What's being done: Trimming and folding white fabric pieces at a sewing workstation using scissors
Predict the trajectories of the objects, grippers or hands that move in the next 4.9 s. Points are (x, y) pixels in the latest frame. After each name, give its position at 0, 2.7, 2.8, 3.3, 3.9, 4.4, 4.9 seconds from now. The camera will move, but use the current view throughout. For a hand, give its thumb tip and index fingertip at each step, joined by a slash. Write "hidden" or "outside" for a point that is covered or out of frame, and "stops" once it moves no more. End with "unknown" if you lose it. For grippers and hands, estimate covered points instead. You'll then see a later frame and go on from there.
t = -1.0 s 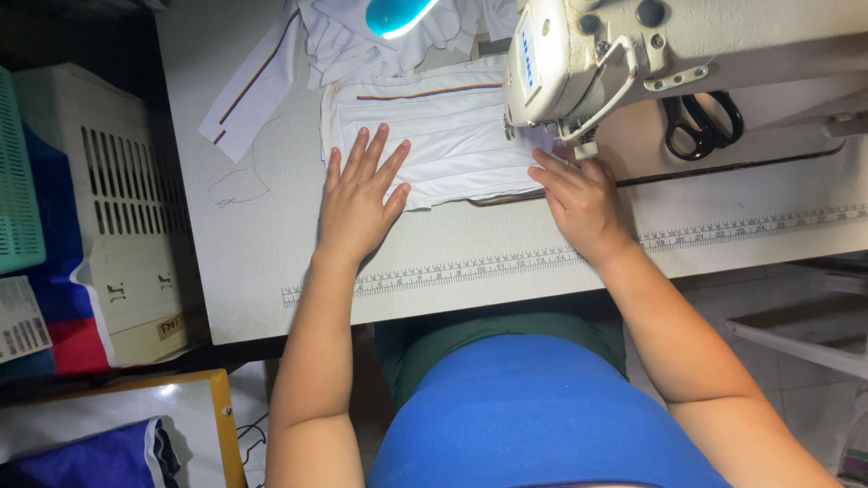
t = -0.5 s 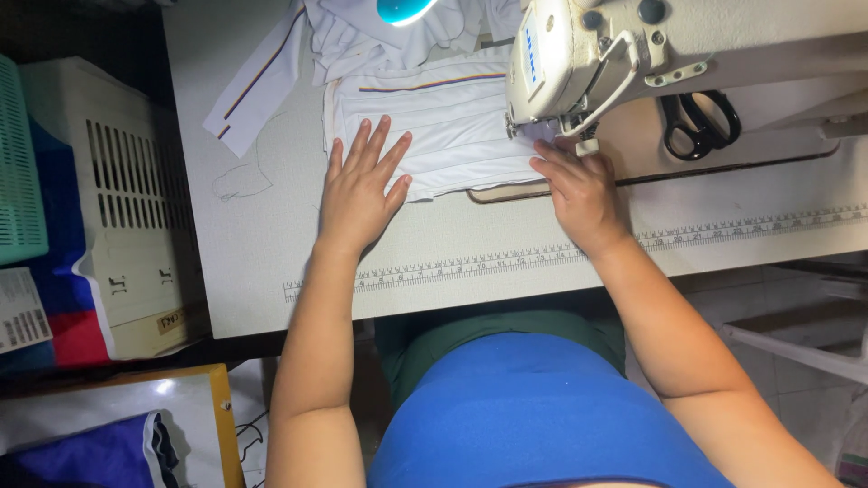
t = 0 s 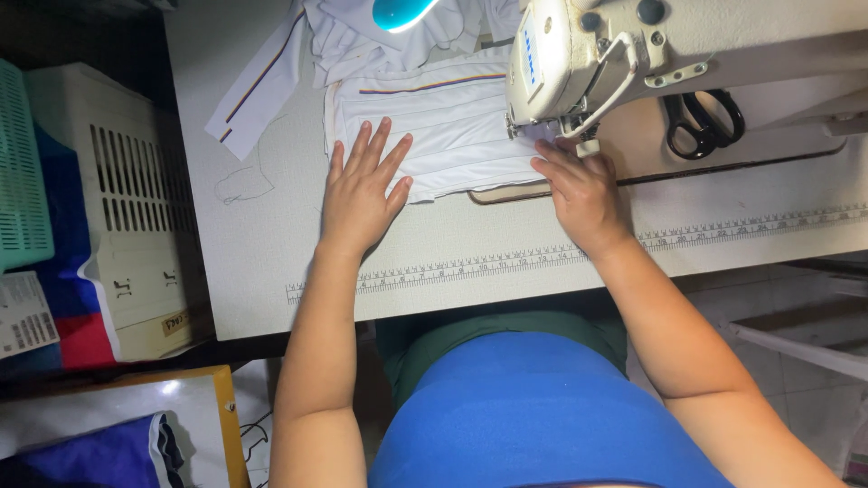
white quilted fabric piece with a colored stripe: (438, 130) (441, 132) (442, 140) (486, 197) (503, 200) (510, 202) (513, 201)
left hand: (410, 178)/(411, 138) (412, 183)/(409, 144) (420, 202)/(408, 156) (480, 212)/(481, 171) (507, 166)/(499, 123) stops

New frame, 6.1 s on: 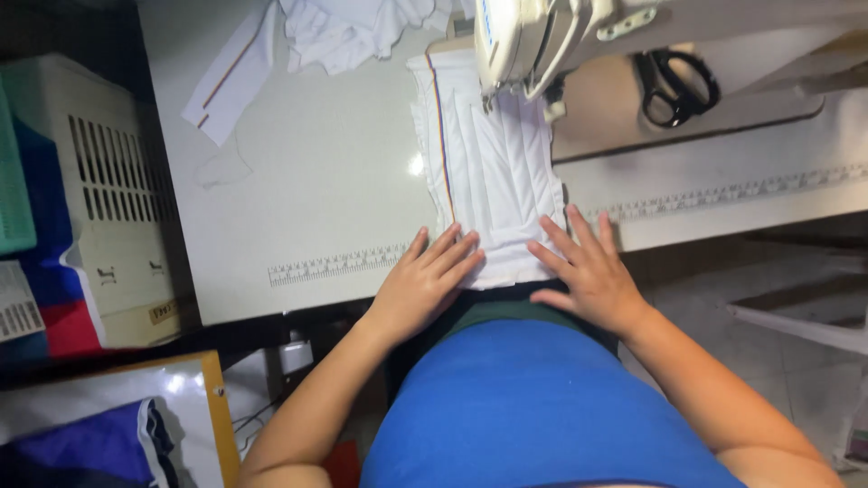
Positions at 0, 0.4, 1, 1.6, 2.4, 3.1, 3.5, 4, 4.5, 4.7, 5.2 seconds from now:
white quilted fabric piece with a colored stripe: (491, 168) (489, 169) (490, 166) (491, 162) (488, 159) (482, 128) (476, 109) (469, 92) (465, 80) (463, 73) (458, 64)
left hand: (458, 291)/(482, 258) (470, 281)/(488, 260) (477, 272)/(500, 251) (478, 262)/(497, 245) (475, 261)/(495, 243) (465, 227)/(484, 213) (463, 207)/(481, 194) (459, 181)/(475, 167) (450, 158)/(467, 143) (447, 151)/(465, 135) (444, 151)/(463, 132)
right hand: (535, 302)/(528, 241) (542, 270)/(528, 248) (549, 248)/(527, 238) (551, 240)/(530, 236) (549, 237)/(529, 234) (545, 204)/(518, 204) (545, 183)/(515, 182) (539, 161)/(511, 160) (535, 138)/(509, 136) (532, 131)/(505, 127) (528, 129)/(501, 122)

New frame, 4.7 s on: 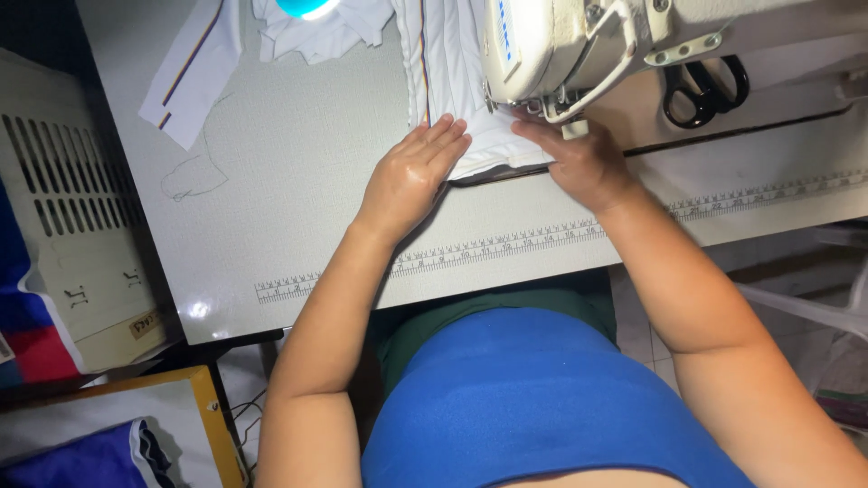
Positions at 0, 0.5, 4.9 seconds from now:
white quilted fabric piece with a colored stripe: (468, 62) (462, 52) (413, 106)
left hand: (449, 154)/(470, 136) (446, 153)/(468, 132) (423, 156)/(397, 104)

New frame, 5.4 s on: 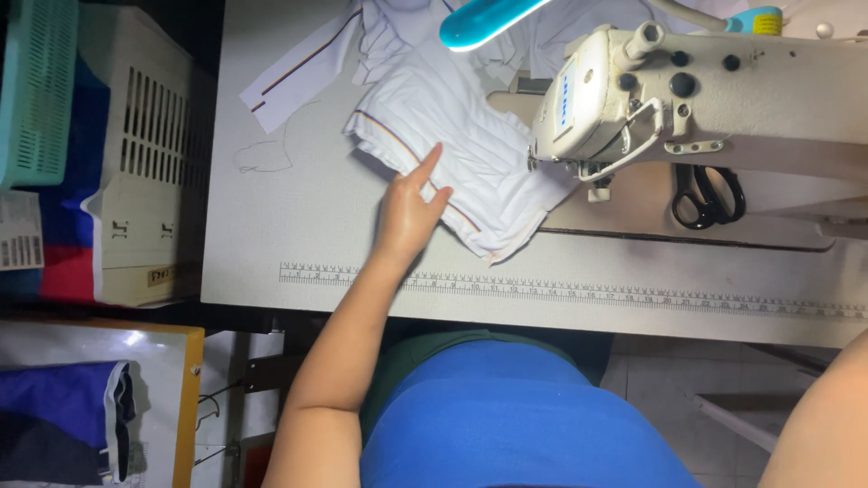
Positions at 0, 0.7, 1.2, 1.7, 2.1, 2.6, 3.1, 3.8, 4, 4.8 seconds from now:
white quilted fabric piece with a colored stripe: (458, 157) (353, 182) (357, 179) (358, 179) (357, 182) (358, 181) (341, 188) stops
large black scissors: (700, 172) (688, 181) (680, 190) (620, 335) (526, 303) (498, 270) (535, 312) (619, 366) (627, 360) (632, 340)
left hand: (446, 200)/(437, 150) (323, 213)/(264, 165) (426, 204)/(428, 197) (422, 201)/(423, 204) (423, 206)/(419, 207) (424, 207)/(420, 205) (425, 209)/(423, 199) (525, 207)/(546, 171) (473, 224)/(499, 189) (485, 167)/(482, 171)

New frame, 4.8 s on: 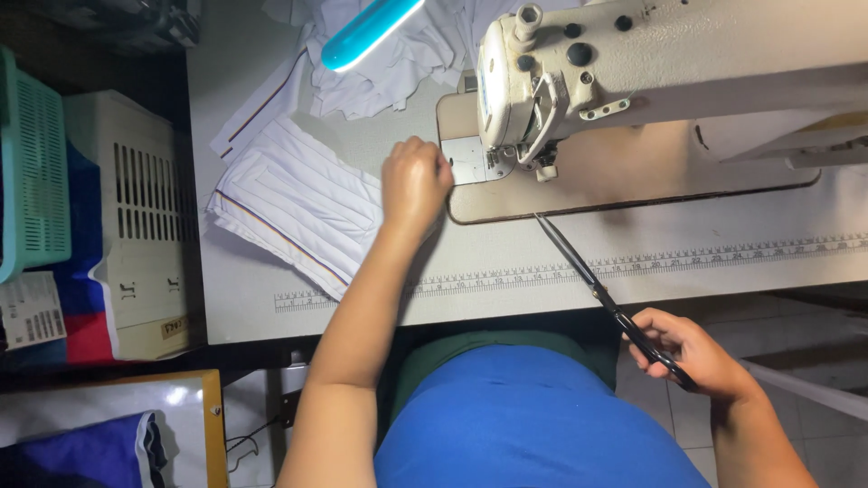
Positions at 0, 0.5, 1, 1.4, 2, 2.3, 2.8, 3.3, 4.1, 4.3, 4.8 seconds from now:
large black scissors: (606, 301) (594, 297) (593, 299) (590, 298) (574, 280) (573, 277) stops
left hand: (439, 163)/(438, 167) (489, 179)/(475, 144) (413, 164)/(410, 161) (482, 166)/(475, 163) (454, 175)/(448, 181) (473, 174)/(468, 168) (476, 177)/(470, 178) (473, 179)/(469, 178) (461, 173)/(463, 166) (459, 166)/(457, 162) (437, 133)/(437, 120)
right hand: (635, 372)/(628, 342) (624, 370)/(619, 342) (621, 370)/(617, 343) (619, 369)/(612, 339) (604, 348)/(592, 321) (605, 345)/(591, 320) (611, 341)/(593, 318) (614, 339)/(594, 318) (616, 340)/(594, 317) (617, 340)/(594, 316) (609, 340)/(594, 316)

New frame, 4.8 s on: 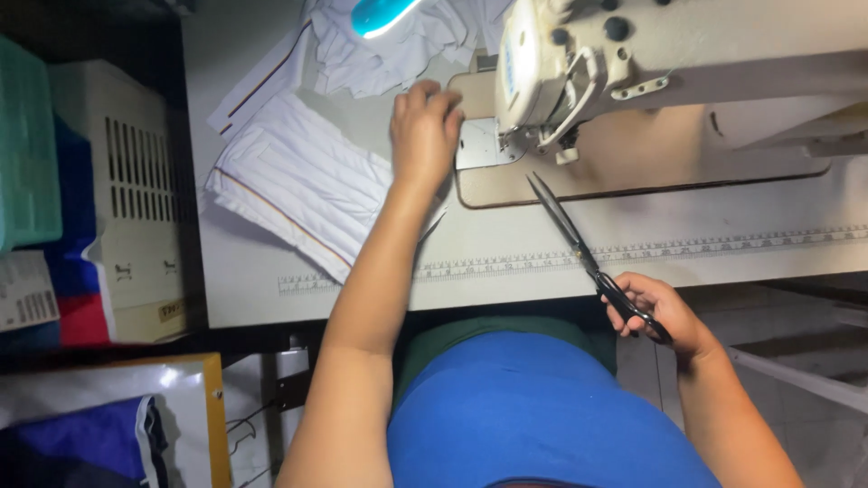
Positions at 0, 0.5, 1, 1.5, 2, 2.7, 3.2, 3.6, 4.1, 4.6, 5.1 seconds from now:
white quilted fabric piece with a colored stripe: (315, 191) (325, 195) (353, 202) (350, 204) (348, 203) (346, 207) (349, 201) (350, 200) (348, 202) (341, 208) (419, 235)
large black scissors: (587, 258) (501, 298) (518, 286) (504, 265) (504, 255) (523, 255) (559, 267) (549, 252) (546, 247) (565, 241) (542, 240)
left hand: (450, 113)/(451, 98) (371, 225)/(379, 213) (417, 222)/(412, 220) (396, 207)/(397, 211) (398, 209)/(400, 211) (367, 297)/(345, 304) (450, 209)/(449, 211) (446, 194)/(447, 195) (445, 193)/(447, 196) (362, 301)/(370, 309) (468, 290)/(452, 239)
right hand: (623, 326)/(604, 303) (540, 354)/(541, 335) (553, 347)/(555, 335) (541, 332)/(554, 287) (546, 311)/(553, 279) (555, 321)/(563, 284) (585, 334)/(602, 291) (580, 317)/(596, 274) (581, 305)/(594, 268) (593, 305)/(605, 271) (579, 301)/(582, 270)

